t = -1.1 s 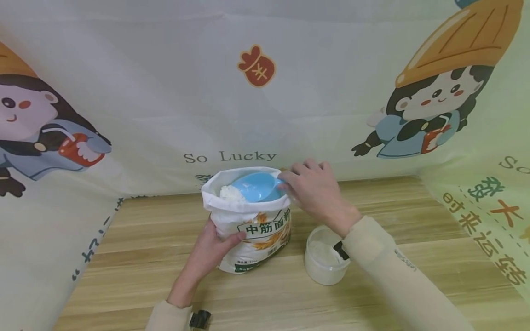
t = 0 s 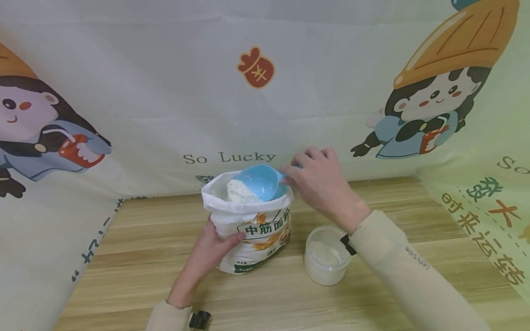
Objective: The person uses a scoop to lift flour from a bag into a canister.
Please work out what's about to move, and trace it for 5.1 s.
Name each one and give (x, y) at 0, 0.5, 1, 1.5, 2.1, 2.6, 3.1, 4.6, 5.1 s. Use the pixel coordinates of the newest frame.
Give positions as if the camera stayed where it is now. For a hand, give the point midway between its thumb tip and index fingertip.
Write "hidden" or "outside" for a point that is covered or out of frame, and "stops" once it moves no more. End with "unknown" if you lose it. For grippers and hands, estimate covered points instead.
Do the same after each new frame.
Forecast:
blue plastic scoop: (262, 184) (267, 180) (272, 177) (278, 174) (296, 172) (315, 174) (341, 184) (368, 224) (369, 230)
right hand: (273, 176) (282, 171) (289, 171) (297, 170) (313, 170) (330, 174) (354, 184) (380, 217) (382, 222)

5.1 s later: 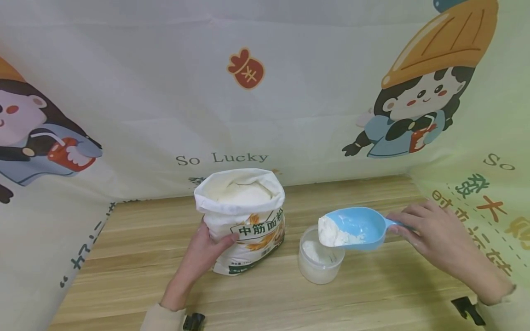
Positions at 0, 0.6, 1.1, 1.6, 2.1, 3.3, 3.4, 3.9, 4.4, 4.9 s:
blue plastic scoop: (361, 228) (360, 231) (359, 231) (356, 231) (353, 229) (347, 230) stops
right hand: (373, 220) (373, 223) (365, 220) (362, 218) (356, 216) (348, 216) (348, 216) (351, 212) (354, 211) (356, 216)

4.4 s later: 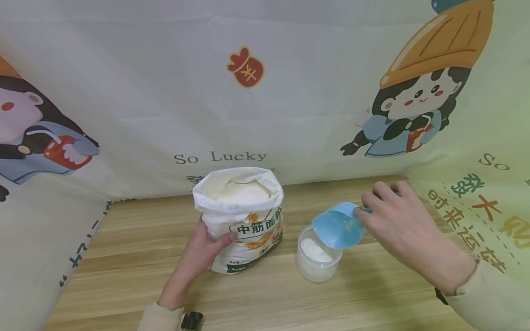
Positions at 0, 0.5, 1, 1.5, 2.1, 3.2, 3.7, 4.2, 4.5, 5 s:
blue plastic scoop: (341, 225) (344, 227) (339, 207) (321, 188) (286, 178) (262, 190) (264, 194) (259, 194) (255, 195) (250, 196)
right hand: (352, 210) (354, 215) (358, 201) (342, 187) (309, 176) (276, 181) (278, 185) (279, 186) (273, 190) (268, 192)

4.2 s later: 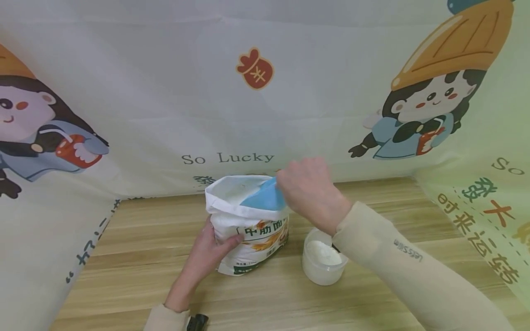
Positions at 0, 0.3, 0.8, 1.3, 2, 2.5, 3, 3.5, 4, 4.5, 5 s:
blue plastic scoop: (267, 196) (263, 196) (258, 197) (256, 192) (258, 190) (257, 194) (255, 195) (254, 193) (256, 189) (261, 186) (267, 184)
right hand: (287, 188) (281, 191) (276, 194) (275, 194) (269, 191) (272, 192) (262, 196) (263, 194) (268, 187) (274, 184) (282, 180)

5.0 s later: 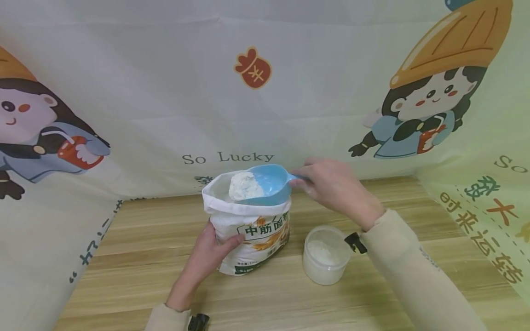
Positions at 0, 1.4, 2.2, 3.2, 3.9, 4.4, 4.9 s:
blue plastic scoop: (267, 184) (282, 178) (302, 175) (331, 180) (359, 196) (371, 211) (375, 224)
right hand: (282, 180) (300, 178) (320, 177) (347, 184) (372, 199) (384, 211) (390, 222)

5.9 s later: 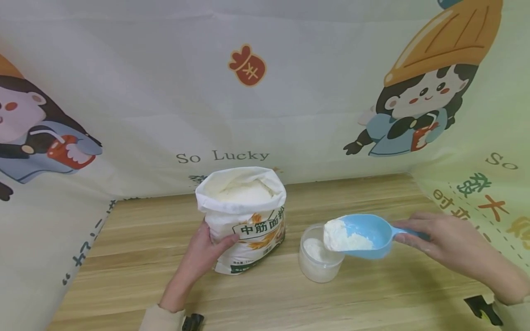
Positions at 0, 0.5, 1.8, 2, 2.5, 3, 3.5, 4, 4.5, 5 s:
blue plastic scoop: (366, 235) (363, 239) (357, 236) (357, 236) (355, 234) (353, 234) (352, 234) (350, 233) stops
right hand: (377, 228) (375, 230) (365, 228) (364, 228) (361, 226) (361, 226) (358, 225) stops

